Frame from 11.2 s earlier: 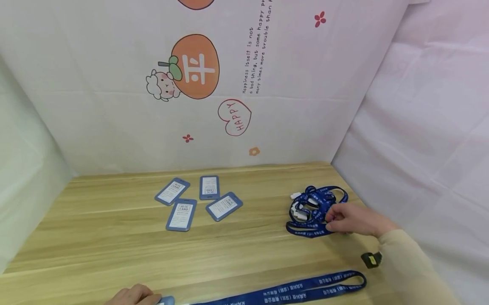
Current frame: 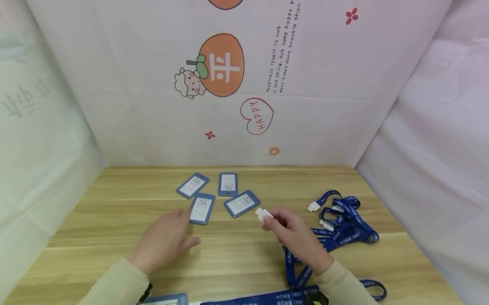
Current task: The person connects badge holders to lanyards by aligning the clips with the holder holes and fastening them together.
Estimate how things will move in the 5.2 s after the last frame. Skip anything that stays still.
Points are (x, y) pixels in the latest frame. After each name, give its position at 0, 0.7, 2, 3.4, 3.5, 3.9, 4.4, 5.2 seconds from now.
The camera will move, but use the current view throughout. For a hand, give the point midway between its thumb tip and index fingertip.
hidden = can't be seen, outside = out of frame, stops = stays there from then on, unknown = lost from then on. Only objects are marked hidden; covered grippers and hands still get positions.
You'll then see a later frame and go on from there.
blue badge holder: (202, 208) (203, 206) (204, 204) (203, 207) (203, 207) (203, 209) (204, 213) (212, 222)
left hand: (200, 226) (205, 218) (205, 212) (202, 210) (202, 209) (204, 211) (209, 215) (217, 220)
right hand: (269, 217) (266, 219) (264, 222) (263, 224) stops

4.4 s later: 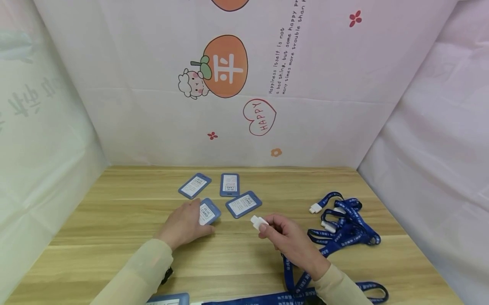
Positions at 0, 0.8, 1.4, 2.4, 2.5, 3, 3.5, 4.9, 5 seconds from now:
blue lanyard with white clip: (290, 264) (289, 266) (289, 268) (288, 274) stops
blue badge holder: (206, 213) (214, 222) (220, 231) (227, 236) (227, 236) (227, 237) (228, 238) (229, 243) (229, 243)
left hand: (211, 215) (219, 220) (224, 230) (233, 234) (233, 235) (234, 236) (234, 237) (237, 240) (237, 240)
right hand: (265, 226) (264, 226) (263, 227) (258, 233) (258, 233) (257, 234) (256, 236) (256, 240) (256, 241)

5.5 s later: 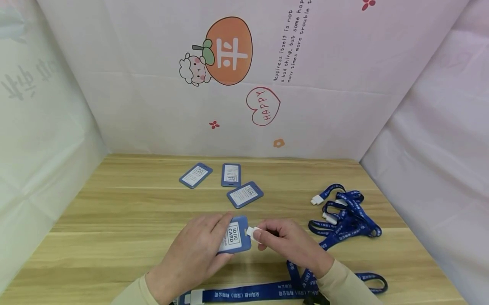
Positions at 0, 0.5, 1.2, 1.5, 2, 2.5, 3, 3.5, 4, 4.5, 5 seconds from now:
blue lanyard with white clip: (293, 269) (296, 269) (300, 268) (301, 267) (301, 268) (301, 268) (300, 270) (301, 268) (301, 269) (302, 269) (278, 233)
left hand: (241, 234) (241, 235) (242, 237) (242, 238) (243, 239) (244, 242) (244, 243) (243, 244) (243, 243) (241, 241) (233, 238)
right hand: (259, 235) (260, 238) (260, 239) (260, 240) (260, 241) (261, 244) (260, 245) (261, 242) (261, 243) (262, 241) (269, 240)

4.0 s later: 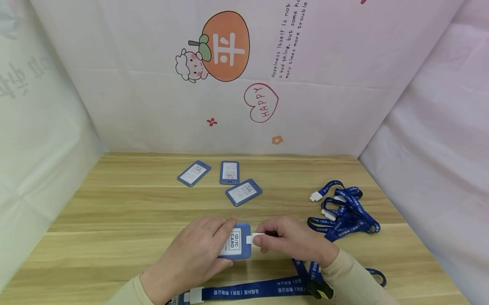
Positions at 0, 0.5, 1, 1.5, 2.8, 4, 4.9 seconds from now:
blue lanyard with white clip: (300, 267) (301, 266) (277, 231) (280, 233) (287, 228) (295, 226) (294, 229)
blue badge holder: (231, 241) (230, 241) (222, 238) (216, 237) (202, 235) (180, 232) (169, 237)
left hand: (241, 241) (239, 240) (231, 236) (226, 235) (212, 233) (190, 232) (180, 236)
right hand: (259, 240) (261, 239) (267, 238) (273, 242) (288, 237) (309, 230) (322, 228)

